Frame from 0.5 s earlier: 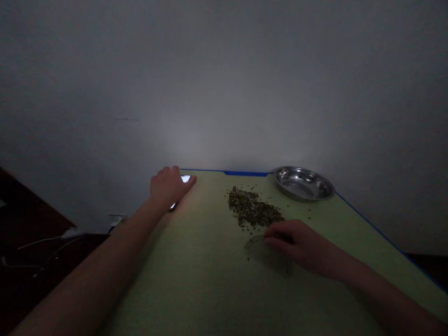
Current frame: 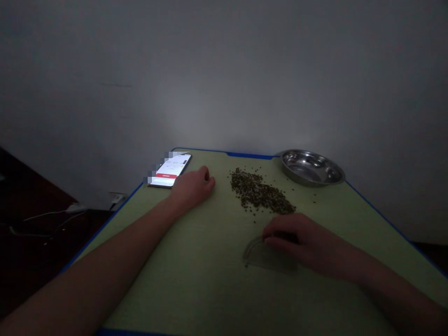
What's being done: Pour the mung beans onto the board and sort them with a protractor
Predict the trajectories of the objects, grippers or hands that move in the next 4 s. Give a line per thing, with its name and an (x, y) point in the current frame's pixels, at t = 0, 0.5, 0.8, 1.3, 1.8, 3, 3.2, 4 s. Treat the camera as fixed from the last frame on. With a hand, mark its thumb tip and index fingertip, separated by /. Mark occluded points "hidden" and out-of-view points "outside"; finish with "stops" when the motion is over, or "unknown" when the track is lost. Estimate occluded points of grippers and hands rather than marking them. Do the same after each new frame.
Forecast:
clear plastic protractor: (270, 254) (275, 289) (278, 317) (291, 232) (324, 209) (334, 190) (316, 189) (329, 224)
left hand: (213, 179)/(206, 180) (216, 186)/(211, 187) stops
right hand: (267, 241)/(264, 248) (267, 270)/(270, 278) (273, 297)/(275, 300) (293, 220)/(295, 230) (324, 201)/(335, 210) (329, 189)/(324, 190) (314, 190)/(309, 193) (326, 223)/(310, 220)

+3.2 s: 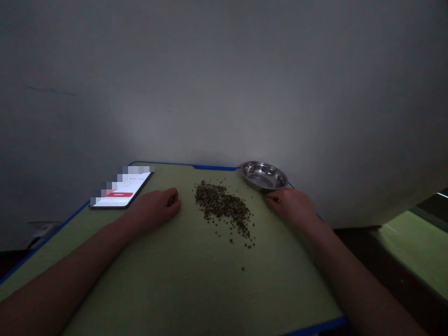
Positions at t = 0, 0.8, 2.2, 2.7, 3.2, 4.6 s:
clear plastic protractor: (270, 197) (279, 227) (279, 266) (245, 278) (284, 278) (238, 334)
right hand: (269, 198)/(266, 201) (276, 226)/(266, 225) (278, 253)/(271, 247) (244, 263)/(236, 254) (278, 260)/(272, 254) (231, 335)/(221, 327)

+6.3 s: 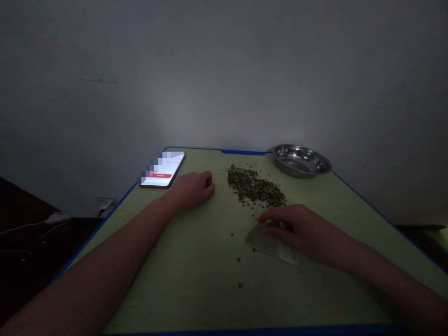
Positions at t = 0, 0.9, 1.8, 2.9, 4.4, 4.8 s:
clear plastic protractor: (273, 243) (268, 302) (282, 303) (288, 309) (249, 307) (279, 250)
right hand: (267, 229)/(257, 226) (256, 288)/(247, 287) (267, 291)/(258, 288) (277, 298)/(268, 291) (241, 291)/(234, 290) (274, 240)/(270, 242)

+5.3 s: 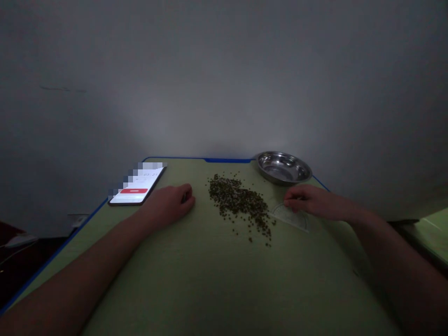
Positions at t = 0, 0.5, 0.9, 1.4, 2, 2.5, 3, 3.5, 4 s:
clear plastic protractor: (291, 215) (283, 235) (291, 233) (304, 265) (298, 283) (300, 294) outside outside (313, 309)
right hand: (283, 204)/(290, 208) (273, 221)/(277, 227) (282, 221)/(289, 227) (295, 251)/(305, 253) (291, 265)/(304, 269) (291, 274)/(301, 275) (304, 319)/(317, 317) (283, 332)/(296, 328) (297, 295)/(305, 296)

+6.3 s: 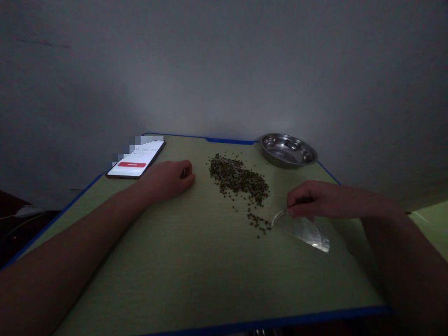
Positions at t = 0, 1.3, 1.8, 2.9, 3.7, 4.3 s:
clear plastic protractor: (301, 230) (282, 288) (264, 305) (278, 252) (257, 282) (260, 310)
right hand: (288, 216)/(302, 222) (267, 268)/(274, 268) (254, 305)/(259, 299) (263, 240)/(273, 246) (241, 262)/(249, 267) (245, 301)/(254, 299)

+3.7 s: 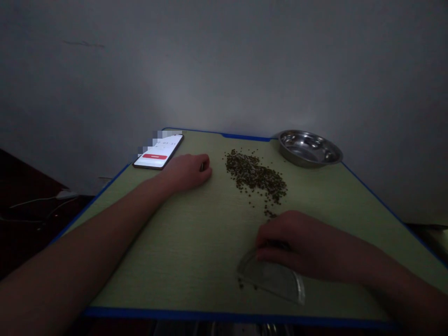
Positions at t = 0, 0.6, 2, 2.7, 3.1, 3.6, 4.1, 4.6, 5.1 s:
clear plastic protractor: (273, 276) (277, 302) (299, 177) (289, 193) (286, 215) (291, 213) (271, 197) (273, 189) (251, 192)
pile of mung beans: (255, 176) (255, 176) (255, 176) (253, 187) (254, 188) (253, 188) (248, 179) (250, 179) (244, 175)
right hand: (257, 255)/(264, 261) (262, 292)/(270, 291) (299, 171)/(293, 170) (283, 184)/(279, 189) (280, 207)/(286, 214) (284, 204)/(286, 211) (267, 181)/(267, 189) (266, 176)/(269, 184) (252, 183)/(255, 189)

